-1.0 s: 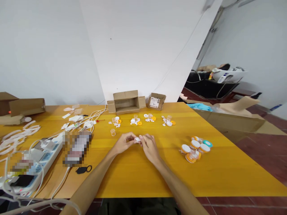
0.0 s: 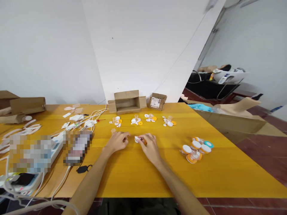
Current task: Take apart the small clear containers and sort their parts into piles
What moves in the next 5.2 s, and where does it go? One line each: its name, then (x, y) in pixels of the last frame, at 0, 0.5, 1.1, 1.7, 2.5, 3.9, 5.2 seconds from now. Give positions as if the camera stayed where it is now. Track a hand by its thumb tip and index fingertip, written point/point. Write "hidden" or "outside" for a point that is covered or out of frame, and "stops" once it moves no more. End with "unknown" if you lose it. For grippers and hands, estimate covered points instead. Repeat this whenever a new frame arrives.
small white spoked gear: hidden (134, 138) (137, 141) (138, 141) (134, 142) (130, 144) (117, 138)
left hand: (126, 140)/(130, 139) (138, 140)/(136, 143) (141, 142)/(139, 145) (139, 145)/(139, 147) (126, 133)/(129, 136) (123, 136)/(123, 136) (122, 130)/(123, 128)
right hand: (137, 137)/(136, 141) (137, 140)/(134, 141) (139, 138)/(136, 143) (142, 139)/(140, 145) (136, 140)/(135, 144) (131, 149)/(130, 149) (125, 143)/(116, 142)

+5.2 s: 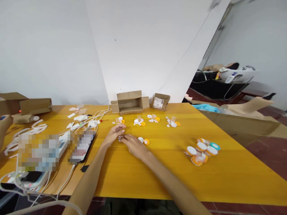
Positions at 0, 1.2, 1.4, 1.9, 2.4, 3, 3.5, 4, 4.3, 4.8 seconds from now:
white plastic disc: (140, 140) (140, 140) (141, 140) (141, 141) (136, 141) (135, 144) hidden hidden hidden hidden
left hand: (125, 130)/(126, 128) (123, 125)/(123, 126) (123, 126)/(123, 126) (141, 142)/(144, 140) (137, 142)/(141, 140) (133, 147)/(140, 142) (140, 143)/(144, 145) (138, 145)/(142, 145) (134, 146)/(141, 144) (138, 142)/(143, 144)
right hand: (128, 143)/(118, 142) (127, 146)/(118, 143) (132, 147)/(125, 142) (146, 145)/(143, 140) (146, 145)/(142, 141) (146, 145)/(143, 140) (145, 144)/(143, 143) (145, 144)/(143, 145) stops

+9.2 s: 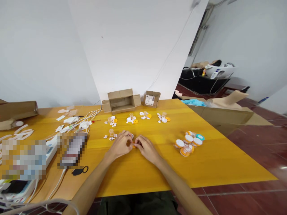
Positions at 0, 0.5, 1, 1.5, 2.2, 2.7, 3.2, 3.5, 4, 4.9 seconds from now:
orange lid: (134, 145) (133, 145) hidden hidden (133, 145) (129, 144) (124, 143) (124, 144) (125, 145) (127, 147)
left hand: (130, 144)/(132, 147) (117, 141)/(119, 143) (112, 143)/(115, 145) (108, 141)/(112, 138) (112, 140)/(114, 141) (116, 141)/(118, 140) (127, 147)/(126, 143) (128, 148)/(126, 148) (126, 149)/(126, 146) (128, 151)/(130, 144)
right hand: (136, 144)/(136, 146) (135, 143)/(136, 146) (128, 141)/(128, 143) (118, 141)/(116, 142) (134, 142)/(132, 143) (125, 144)/(125, 145) (124, 142)/(122, 143) (126, 144)/(124, 146) (127, 146)/(125, 148) (129, 149)/(125, 151)

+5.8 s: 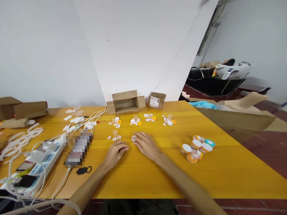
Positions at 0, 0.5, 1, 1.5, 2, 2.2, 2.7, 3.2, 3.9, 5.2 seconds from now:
white plastic disc: (134, 139) (136, 139) (136, 139) (136, 139) (136, 139) (136, 139) (136, 139) (136, 139) hidden (126, 136)
orange lid: (138, 143) (142, 141) (142, 141) (142, 141) (142, 141) (142, 141) (142, 141) (142, 141) hidden (127, 143)
left hand: (128, 147)/(130, 151) (128, 146)/(128, 148) (126, 144)/(126, 147) (120, 142)/(122, 145) (117, 141)/(121, 143) (118, 142)/(121, 144) (113, 141)/(117, 142) (110, 142)/(112, 137) (112, 141)/(114, 143) (111, 141)/(116, 138)
right hand: (135, 143)/(131, 141) (127, 150)/(125, 148) (126, 149)/(126, 150) (127, 148)/(127, 151) (127, 148)/(126, 150) (125, 146)/(124, 149) (121, 143)/(120, 146) (120, 142)/(117, 142) (131, 141)/(128, 142) (128, 147)/(125, 148)

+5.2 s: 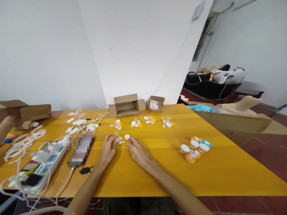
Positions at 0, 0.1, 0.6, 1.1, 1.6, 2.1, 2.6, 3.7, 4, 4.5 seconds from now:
clear container with orange and white lid: (184, 149) (184, 149) (184, 149) (184, 149) (184, 149) (184, 149) hidden (134, 145) (135, 148) (135, 149)
left hand: (113, 143)/(117, 140) (113, 143)/(117, 139) (115, 143)/(119, 138) (116, 144)/(121, 140) (112, 145)/(117, 139) (113, 143)/(117, 140) (118, 144)/(121, 137) (134, 151)/(135, 149) (135, 151)/(135, 151) (134, 153)/(135, 150)
right hand: (129, 148)/(126, 149) (129, 147)/(126, 147) (126, 145)/(124, 143) (126, 144)/(122, 141) (130, 151)/(126, 142) (141, 160)/(137, 151) (174, 153)/(170, 146) (133, 146)/(131, 142) (135, 148)/(134, 147) (135, 153)/(132, 148)

